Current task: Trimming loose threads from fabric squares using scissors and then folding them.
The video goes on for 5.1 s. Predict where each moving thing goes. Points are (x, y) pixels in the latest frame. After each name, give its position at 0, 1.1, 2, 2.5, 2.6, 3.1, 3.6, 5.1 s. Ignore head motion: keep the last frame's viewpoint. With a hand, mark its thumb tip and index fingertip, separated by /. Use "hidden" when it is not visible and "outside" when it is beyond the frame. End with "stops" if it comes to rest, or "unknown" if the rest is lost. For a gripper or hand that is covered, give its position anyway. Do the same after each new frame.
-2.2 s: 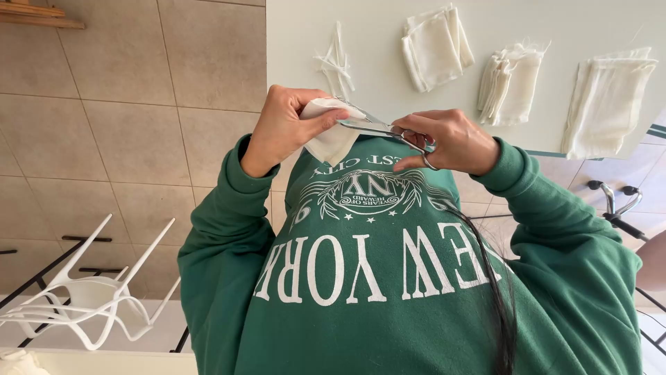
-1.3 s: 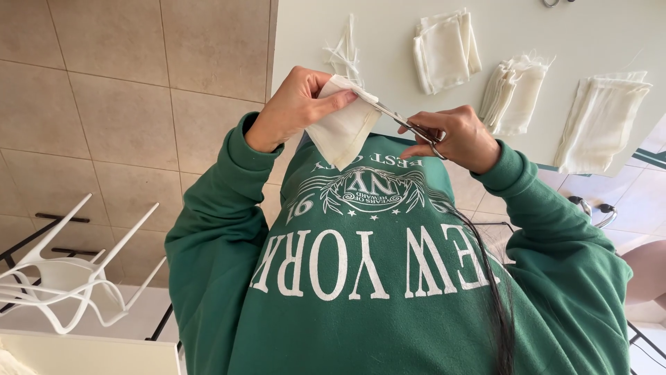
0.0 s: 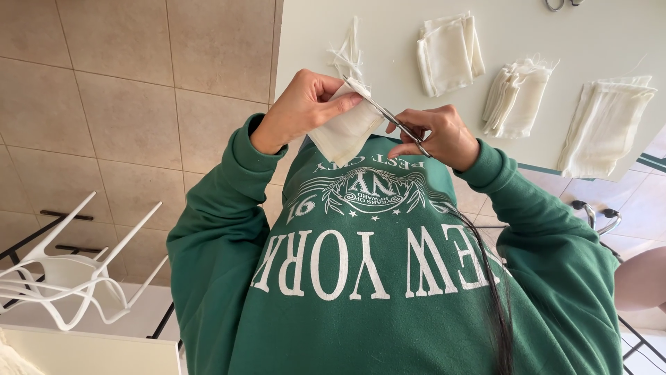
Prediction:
large silver scissors: (390, 118) (547, 97) (570, 109) (552, 124) (539, 120) (463, 147) (448, 135) (438, 133)
white fabric square: (346, 125) (455, 55) (489, 75) stops
white fabric square: (526, 98) (526, 98) (525, 120) (478, 146) (464, 149) (421, 150) (405, 147) (397, 146)
left hand: (358, 102)/(360, 108) (400, 39)/(414, 36) (459, 88)/(458, 46) (482, 151)/(483, 136) (474, 147)/(473, 142) (433, 133)/(433, 132) (412, 122)/(414, 126) (399, 119)/(405, 125)
right hand: (391, 162)/(393, 130) (511, 116)/(512, 106) (514, 116)/(540, 115) (482, 146)/(507, 138) (471, 151)/(497, 138) (465, 188)/(475, 154) (452, 172)/(460, 142) (439, 165)/(448, 137)

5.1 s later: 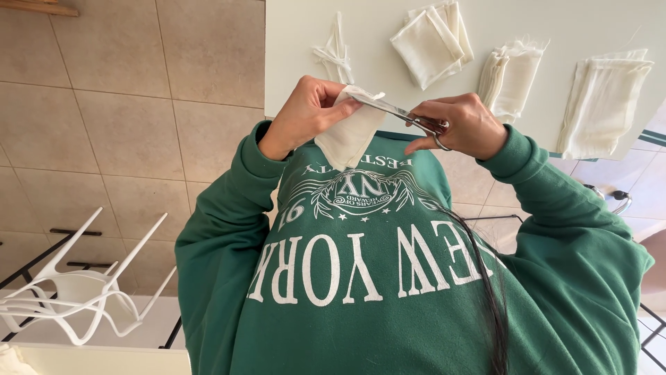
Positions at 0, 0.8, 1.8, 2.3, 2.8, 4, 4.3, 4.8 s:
large silver scissors: (404, 116) (402, 113) (399, 111) (416, 101) (409, 51) (383, 118) stops
white fabric square: (350, 129) (354, 132) (353, 133) (349, 130) (358, 100) (319, 97) (313, 96) (311, 96)
left hand: (354, 102)/(362, 108) (355, 102)/(360, 115) (365, 106)/(359, 124) (359, 100)/(358, 114) (333, 125)/(351, 108) (307, 113)/(315, 107) (303, 114)/(311, 109) (301, 123)/(306, 98)
right hand: (407, 148)/(414, 119) (410, 143)/(417, 115) (405, 146)/(410, 115) (404, 135)/(410, 109) (378, 97)/(392, 67) (379, 166)/(379, 133) (373, 165)/(374, 132) (372, 156)/(378, 133)

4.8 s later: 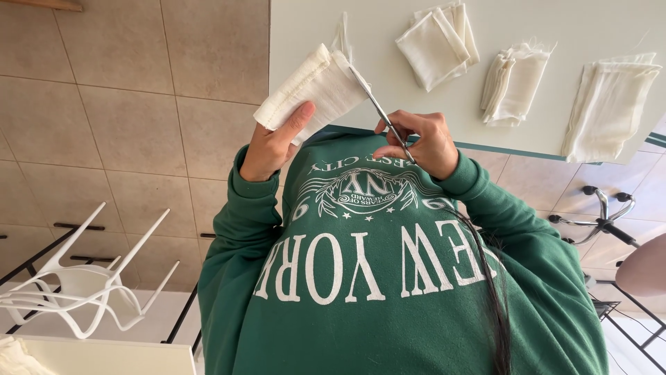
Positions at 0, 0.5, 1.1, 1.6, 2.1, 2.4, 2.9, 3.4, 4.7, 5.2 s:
large silver scissors: (382, 115) (382, 116) (379, 114) (377, 113) (372, 109) (385, 100) (518, 125) (526, 45) (535, 68) (442, 70)
white fabric square: (313, 93) (312, 93) (316, 97) (317, 97) (318, 98) (317, 87) (434, 48) (442, 53) stops
white fabric square: (519, 84) (519, 84) (519, 84) (519, 84) (519, 84) (519, 84) (519, 84) (517, 52) (495, 96) (396, 130)
left hand: (302, 120)/(308, 95) (303, 116)/(310, 94) (312, 119)/(319, 95) (314, 119)/(321, 95) (313, 115)/(322, 96) (315, 103)/(320, 74) (419, 56)/(431, 37) outside (458, 109)/(491, 100) (403, 130)/(393, 109)
right hand: (374, 154)/(380, 130) (375, 158)/(381, 135) (371, 157)/(377, 131) (370, 160)/(376, 134) (364, 150)/(370, 129) (374, 147)/(376, 124) (484, 147)/(487, 135) (495, 57)/(525, 54) (501, 94)/(490, 91) (408, 128)/(433, 115)

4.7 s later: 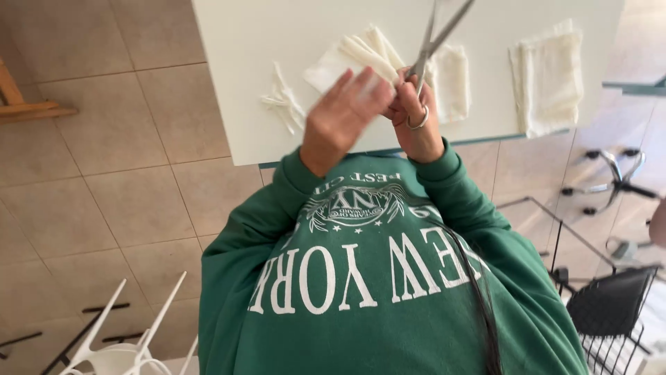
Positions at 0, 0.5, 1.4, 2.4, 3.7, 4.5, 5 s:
large silver scissors: (425, 57) (344, 79) (376, 148) (353, 135) (345, 131) (343, 131) (349, 122)
white fabric square: (396, 89) (317, 138) (295, 149) (283, 153) (290, 158) (290, 157) (282, 153)
left hand: (375, 107)/(390, 93) (326, 137)/(312, 121) (281, 125)/(295, 123) (269, 129)/(283, 133) (276, 134)/(288, 145) (278, 134)/(290, 144) (273, 130)/(287, 133)
right hand: (404, 86)/(398, 85) (334, 134)/(349, 118) (378, 182)/(372, 157) (364, 169)/(367, 149) (353, 162)/(355, 139) (352, 159)/(353, 139) (348, 153)/(348, 133)

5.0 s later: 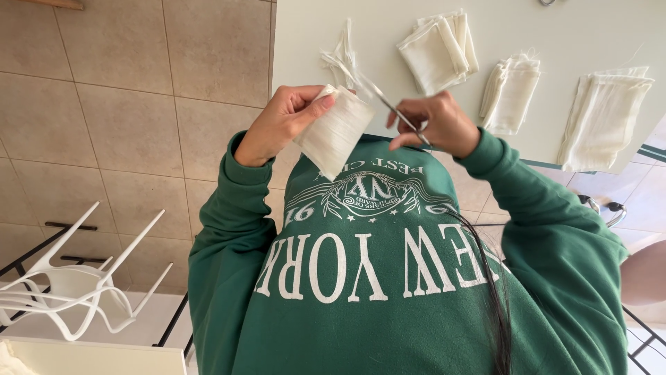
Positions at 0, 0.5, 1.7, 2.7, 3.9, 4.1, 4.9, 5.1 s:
large silver scissors: (399, 114) (404, 50) (392, 135) (404, 74) (402, 131) (404, 129) (420, 131) (424, 129)
white fabric square: (334, 130) (331, 89) (326, 112) (348, 137) stops
left hand: (329, 102)/(340, 110) (305, 106)/(313, 87) (298, 120)/(311, 87) (346, 113)/(344, 117) (349, 119)/(355, 121) (347, 118)/(354, 121) (342, 120)/(351, 119) (340, 118)/(350, 117)
right hand: (389, 145)/(393, 124) (367, 94)/(379, 68) (384, 174)/(375, 137) (363, 122)/(381, 102) (415, 169)/(405, 128) (415, 164)/(408, 127) (434, 166)/(427, 129) (440, 163)/(430, 127)

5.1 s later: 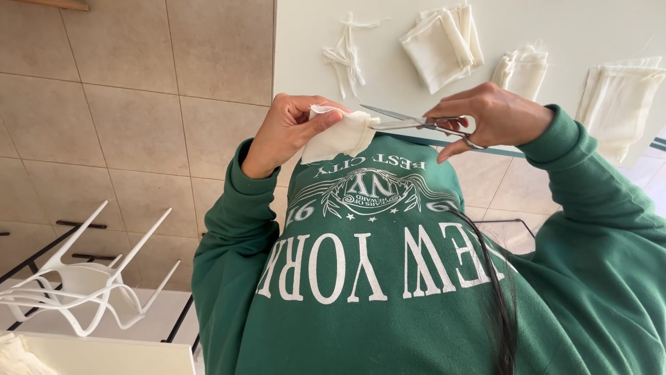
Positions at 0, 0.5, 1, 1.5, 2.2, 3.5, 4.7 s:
large silver scissors: (424, 124) (413, 125) (412, 123) (411, 118) (409, 122) (406, 117) (398, 117)
left hand: (336, 115)/(346, 114) (338, 112)/(349, 111) (338, 114)/(349, 113) (337, 107)/(347, 115) (335, 108)/(335, 127) (341, 107)/(329, 133) (343, 111)/(329, 135)
right hand: (440, 158)/(430, 122) (432, 157)/(421, 120) (434, 154)/(421, 118) (429, 148)/(425, 120) (424, 153)/(422, 119) (424, 149)/(423, 119) (410, 146)/(413, 115)

